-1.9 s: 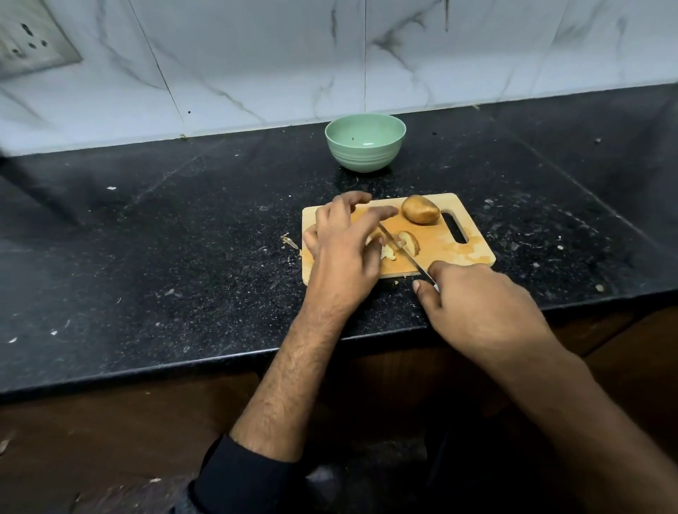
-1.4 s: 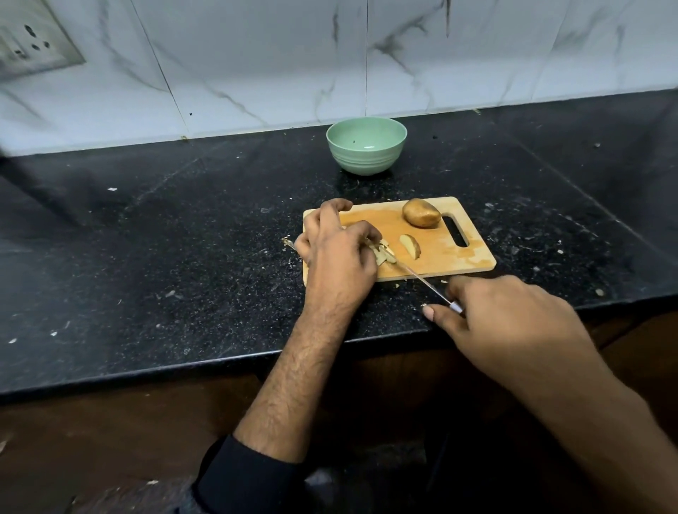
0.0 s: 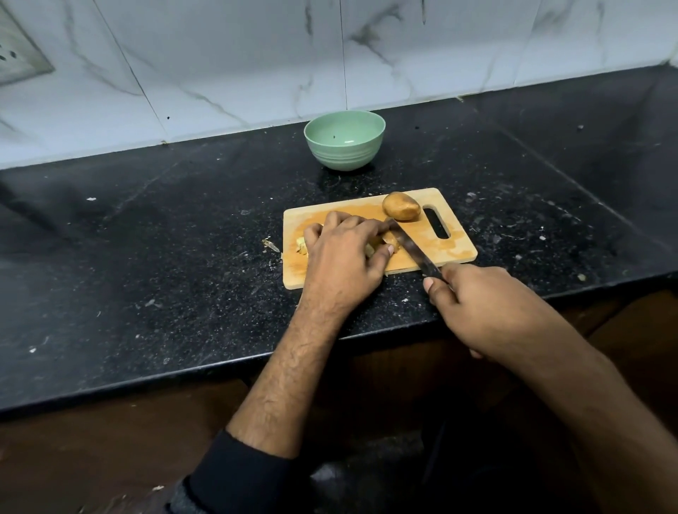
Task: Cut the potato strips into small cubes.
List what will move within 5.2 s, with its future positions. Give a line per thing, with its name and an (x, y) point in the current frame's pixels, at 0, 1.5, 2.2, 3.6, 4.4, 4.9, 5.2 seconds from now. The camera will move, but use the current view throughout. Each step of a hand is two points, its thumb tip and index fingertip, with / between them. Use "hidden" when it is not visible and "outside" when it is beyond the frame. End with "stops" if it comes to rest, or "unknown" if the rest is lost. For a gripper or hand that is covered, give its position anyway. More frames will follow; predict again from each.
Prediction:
black-handled kitchen knife: (428, 267) (434, 261) (434, 262) (423, 266) (454, 271) (449, 275) (443, 272)
left hand: (393, 241)/(386, 222) (389, 238)/(377, 236) (389, 232)/(379, 234) (379, 236)/(377, 238) (386, 236)/(381, 233) (403, 242)/(383, 206) (398, 242)/(384, 217)
right hand: (423, 276)/(441, 301) (435, 262)/(439, 275) (436, 262)/(437, 271) (426, 274)/(428, 284) (452, 279)/(469, 306) (451, 281)/(464, 305) (444, 281)/(455, 301)

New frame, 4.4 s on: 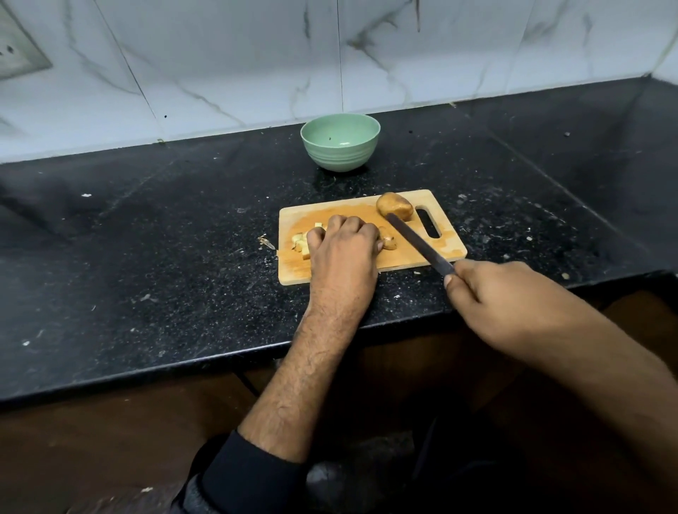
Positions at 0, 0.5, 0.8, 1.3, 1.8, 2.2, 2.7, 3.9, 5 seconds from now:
black-handled kitchen knife: (444, 267) (439, 272) (433, 269) (418, 275) (428, 271) (418, 262) (415, 257) (407, 265) (411, 288)
left hand: (379, 235)/(375, 232) (395, 240)/(377, 206) (391, 240)/(378, 216) (382, 239)/(383, 219) (397, 238)/(378, 211) (387, 238)/(381, 221) (387, 239)/(380, 236) (385, 239)/(383, 223) (382, 239)/(382, 224)
right hand: (442, 275)/(457, 301) (441, 277)/(453, 301) (434, 277)/(445, 297) (411, 290)/(427, 304) (423, 276)/(437, 298) (410, 262)/(419, 286) (409, 259)/(413, 274) (400, 271)/(411, 291) (413, 302)/(422, 321)

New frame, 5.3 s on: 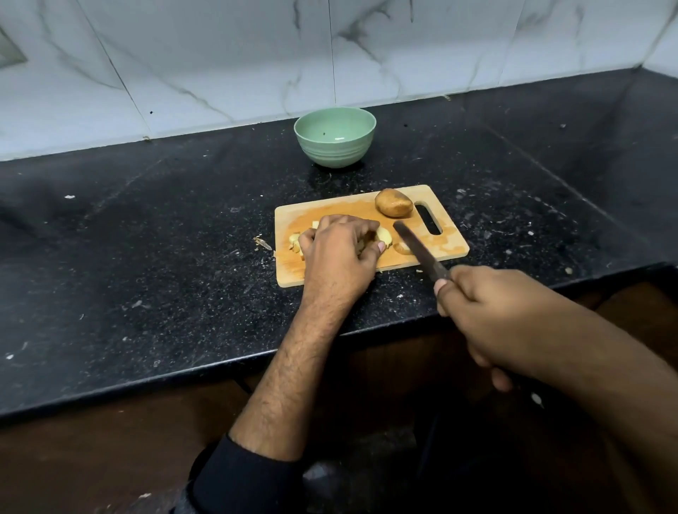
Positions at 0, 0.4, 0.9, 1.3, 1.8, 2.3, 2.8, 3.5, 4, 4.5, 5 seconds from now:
black-handled kitchen knife: (439, 274) (459, 281) (475, 280) (456, 292) (434, 277) (443, 294) (478, 281) (442, 282) (441, 284) (438, 280) (433, 278)
potato wedge strips: (383, 236) (408, 247) (412, 248) (402, 244) (400, 245) (402, 242) (401, 244) (381, 233) stops
left hand: (383, 237)/(378, 222) (409, 242)/(402, 234) (410, 240)/(396, 235) (413, 247)/(402, 233) (406, 244)/(395, 237) (405, 245)/(397, 241) (422, 242)/(390, 239) (401, 247)/(382, 240) (398, 248)/(380, 246) (396, 249)/(381, 247) (393, 252)/(382, 251)
right hand: (430, 277)/(440, 311) (453, 286)/(466, 313) (466, 286)/(484, 315) (450, 298)/(469, 326) (432, 282)/(441, 303) (446, 313)/(454, 319) (470, 286)/(482, 317) (438, 289)/(453, 311) (438, 292)/(450, 306) (438, 286)/(456, 311) (439, 286)/(445, 302)

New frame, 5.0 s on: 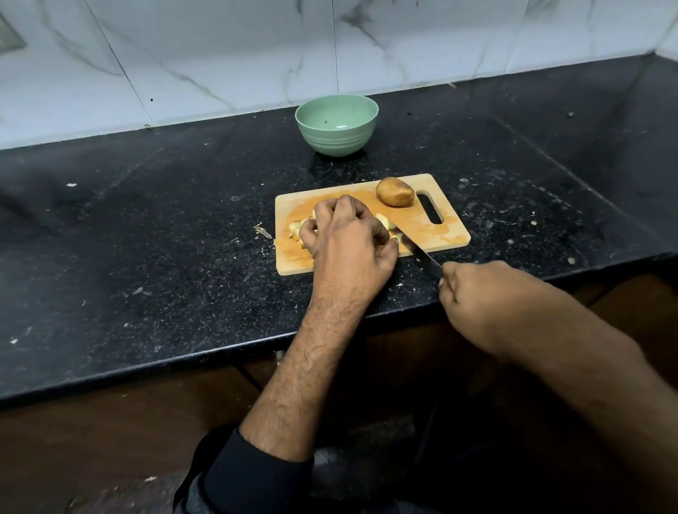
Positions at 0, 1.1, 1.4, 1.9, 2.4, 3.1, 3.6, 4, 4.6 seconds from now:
black-handled kitchen knife: (433, 267) (429, 273) (446, 292) (437, 281) (390, 286) (424, 256) (434, 253) stops
pile of diced potato: (297, 230) (297, 230) (297, 230) (325, 240) (348, 248) (339, 231) (298, 234) stops
left hand: (393, 241)/(383, 240) (390, 242)/(385, 243) (387, 240)/(384, 244) (368, 236)/(361, 236) (372, 248)/(358, 232) (349, 230)/(344, 226) (392, 224)/(367, 219) (390, 227)/(377, 221) (393, 227)/(382, 218)
right hand: (438, 275)/(444, 291) (430, 279)/(436, 293) (448, 293)/(454, 308) (436, 290)/(446, 314) (382, 300)/(396, 321) (422, 263)/(433, 288) (427, 257)/(436, 279) stops

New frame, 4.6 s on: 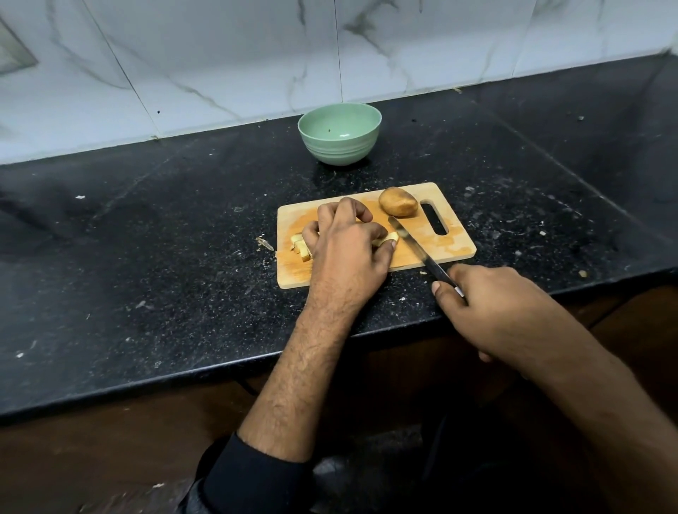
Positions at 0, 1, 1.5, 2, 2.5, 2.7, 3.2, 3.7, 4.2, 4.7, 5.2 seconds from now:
black-handled kitchen knife: (435, 269) (446, 293) (420, 271) (447, 294) (414, 270) (413, 270) (444, 296) (437, 276) (437, 266) (416, 266) (422, 263)
potato wedge strips: (390, 237) (386, 240) (377, 242) (380, 243) (377, 244) (375, 245) (366, 249) stops
left hand: (395, 239)/(385, 230) (391, 236)/(385, 230) (387, 239)/(378, 232) (387, 240)/(377, 233) (380, 241)/(374, 236) (378, 242)/(373, 238) (372, 237)/(367, 236) (350, 223)/(350, 208) (350, 236)/(363, 210) (354, 227)/(354, 210) (350, 226)/(353, 211)
right hand: (430, 276)/(444, 296) (450, 301)/(466, 328) (422, 276)/(428, 290) (448, 300)/(457, 314) (418, 275)/(426, 297) (417, 277)/(421, 291) (440, 299)/(455, 330) (437, 286)/(448, 308) (431, 270)/(444, 290) (415, 271)/(425, 290) (427, 267)/(435, 283)

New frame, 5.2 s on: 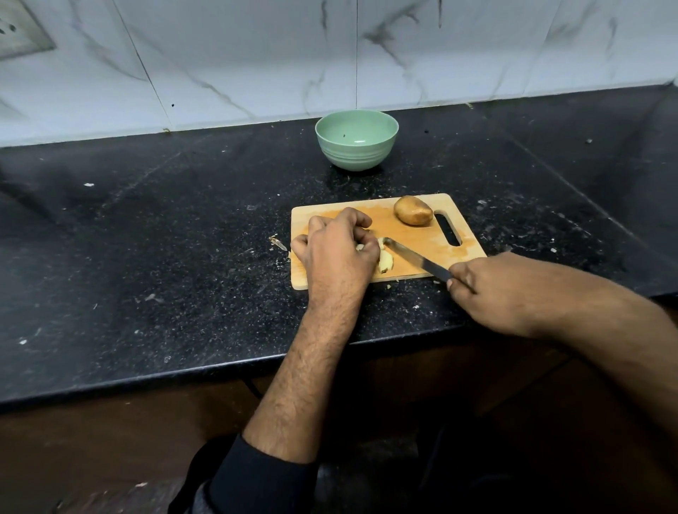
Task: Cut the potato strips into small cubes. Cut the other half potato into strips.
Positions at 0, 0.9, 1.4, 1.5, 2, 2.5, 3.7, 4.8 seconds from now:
black-handled kitchen knife: (439, 272) (423, 303) (381, 282) (391, 277) (393, 274) (414, 271) (467, 231) (459, 237)
pile of diced potato: (368, 247) (368, 247) (341, 250) (342, 251) (352, 251) (367, 259) (340, 257) (340, 257)
left hand: (366, 231)/(369, 217) (338, 211)/(345, 207) (284, 204)/(326, 228) (286, 202)/(326, 225) (367, 237)/(348, 221) (386, 256)/(375, 219) (415, 210)/(404, 175) (427, 231)/(401, 198)
right hand: (443, 277)/(451, 292) (419, 318)/(422, 340) (371, 290)/(373, 306) (379, 283)/(378, 296) (391, 274)/(395, 299) (413, 270)/(427, 294) (460, 230)/(463, 260) (449, 243)/(455, 263)

